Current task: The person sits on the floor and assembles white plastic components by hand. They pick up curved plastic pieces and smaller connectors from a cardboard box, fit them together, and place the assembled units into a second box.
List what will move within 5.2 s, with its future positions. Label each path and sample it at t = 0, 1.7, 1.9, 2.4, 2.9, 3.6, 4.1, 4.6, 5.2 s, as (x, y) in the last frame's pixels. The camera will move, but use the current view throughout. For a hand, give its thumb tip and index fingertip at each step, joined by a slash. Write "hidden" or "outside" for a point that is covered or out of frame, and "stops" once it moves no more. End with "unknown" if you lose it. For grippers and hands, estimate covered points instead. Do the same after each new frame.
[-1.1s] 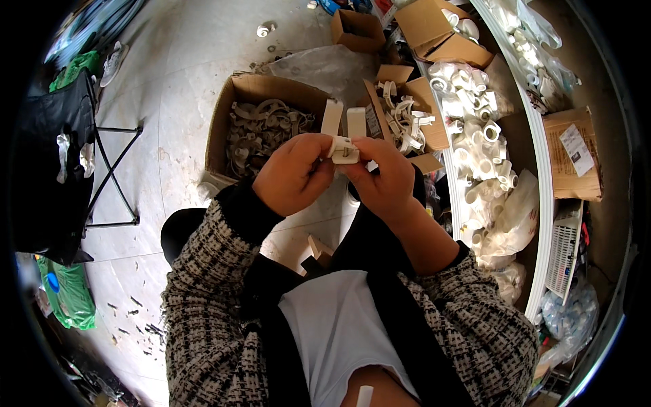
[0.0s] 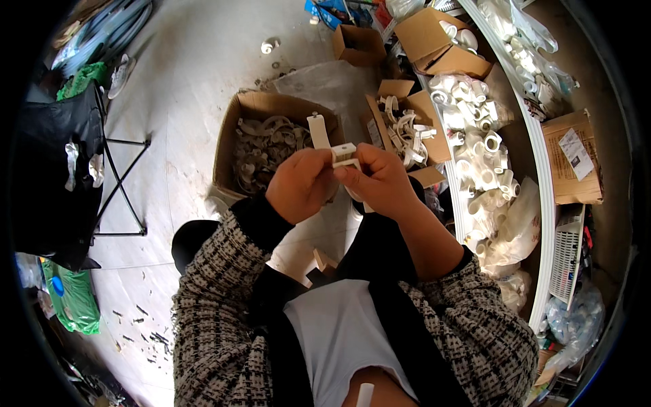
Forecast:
white plastic pipe clamp: (342, 155) (321, 180) (308, 188) (247, 183) (235, 178) (244, 191) (242, 184) (262, 200) (269, 198)
left hand: (330, 174)/(334, 159) (315, 186)/(311, 159) (301, 193)/(301, 168) (240, 183)/(241, 162) (227, 175)/(227, 157) (240, 186)/(239, 173) (218, 188)/(219, 174) (234, 184)/(248, 172) (248, 184)/(254, 174)
right hand: (336, 176)/(352, 176) (323, 185)/(324, 165) (310, 189)/(314, 171) (251, 181)/(258, 166) (235, 177)/(238, 161) (240, 191)/(252, 177) (255, 181)/(261, 172) (267, 184)/(277, 175) (278, 217)/(293, 181)

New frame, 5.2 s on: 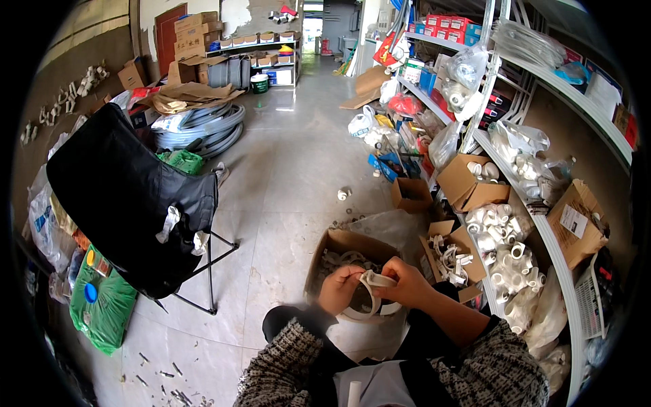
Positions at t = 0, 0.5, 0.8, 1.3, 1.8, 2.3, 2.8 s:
left hand: (360, 275)/(363, 271) (367, 287)/(376, 276) (366, 290)/(374, 280) (376, 298)/(380, 282) (375, 305)/(373, 287) (373, 292)/(373, 279) (370, 287)/(372, 277)

